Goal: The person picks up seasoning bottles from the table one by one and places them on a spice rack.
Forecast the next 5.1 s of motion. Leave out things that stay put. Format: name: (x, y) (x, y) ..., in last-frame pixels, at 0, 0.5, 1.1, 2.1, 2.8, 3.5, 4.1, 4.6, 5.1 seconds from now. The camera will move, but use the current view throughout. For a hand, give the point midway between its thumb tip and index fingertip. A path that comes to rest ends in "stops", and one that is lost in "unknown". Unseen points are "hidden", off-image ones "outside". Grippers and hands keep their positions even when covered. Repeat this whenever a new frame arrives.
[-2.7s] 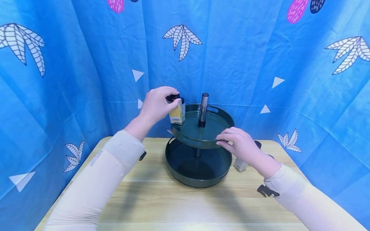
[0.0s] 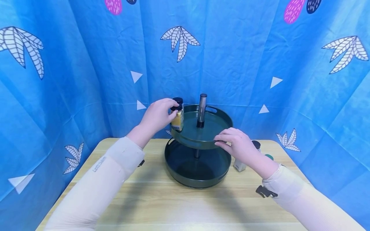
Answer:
left hand: (176, 109) (176, 113) (171, 118) (165, 128) (155, 136) (144, 141) (136, 143) (130, 146) (126, 147)

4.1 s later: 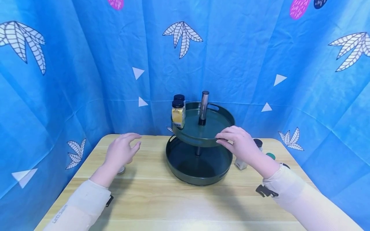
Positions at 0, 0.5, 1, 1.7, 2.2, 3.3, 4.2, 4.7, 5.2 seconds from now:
small green-capped seasoning bottle: (125, 150) (125, 150) (125, 150) (127, 153) (127, 154) (128, 154) (131, 155) (133, 156) (136, 154)
left hand: (137, 140) (131, 143) (127, 144) (126, 145) (126, 145) (126, 145) (128, 147) (130, 147) (134, 146)

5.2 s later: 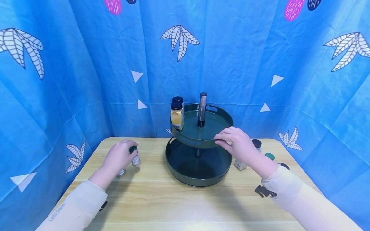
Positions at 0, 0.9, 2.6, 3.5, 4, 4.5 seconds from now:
small green-capped seasoning bottle: (135, 157) (140, 153) (151, 139) (161, 127) (163, 123) (169, 118)
left hand: (133, 148) (139, 145) (151, 130) (160, 119) (160, 114) (165, 109)

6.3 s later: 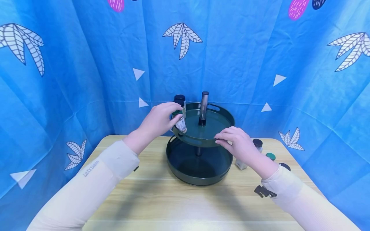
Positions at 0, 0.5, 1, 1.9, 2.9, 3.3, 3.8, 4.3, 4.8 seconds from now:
left hand: (180, 113) (182, 114) (182, 114) (176, 119) (168, 129) (163, 132) (158, 136) (149, 139) (143, 143)

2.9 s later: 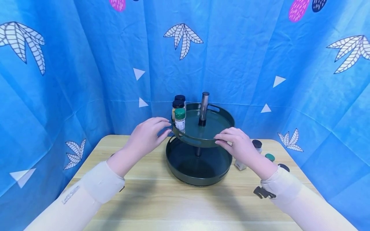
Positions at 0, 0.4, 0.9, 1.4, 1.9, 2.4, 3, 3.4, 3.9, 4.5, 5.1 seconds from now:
left hand: (168, 129) (163, 132) (158, 136) (150, 139) (143, 142) (136, 146) (129, 151) (126, 155) (123, 157) (120, 159) (118, 160)

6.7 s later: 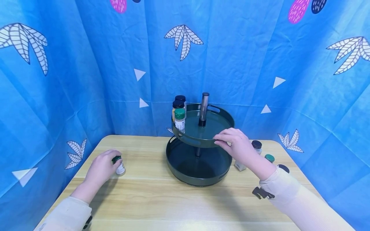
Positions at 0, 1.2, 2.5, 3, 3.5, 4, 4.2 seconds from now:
small green-capped seasoning bottle: (119, 166) (125, 164) (136, 157) (141, 153) (145, 150) (150, 147) (151, 145)
left hand: (118, 158) (123, 155) (135, 148) (140, 145) (145, 143) (150, 139) (151, 138)

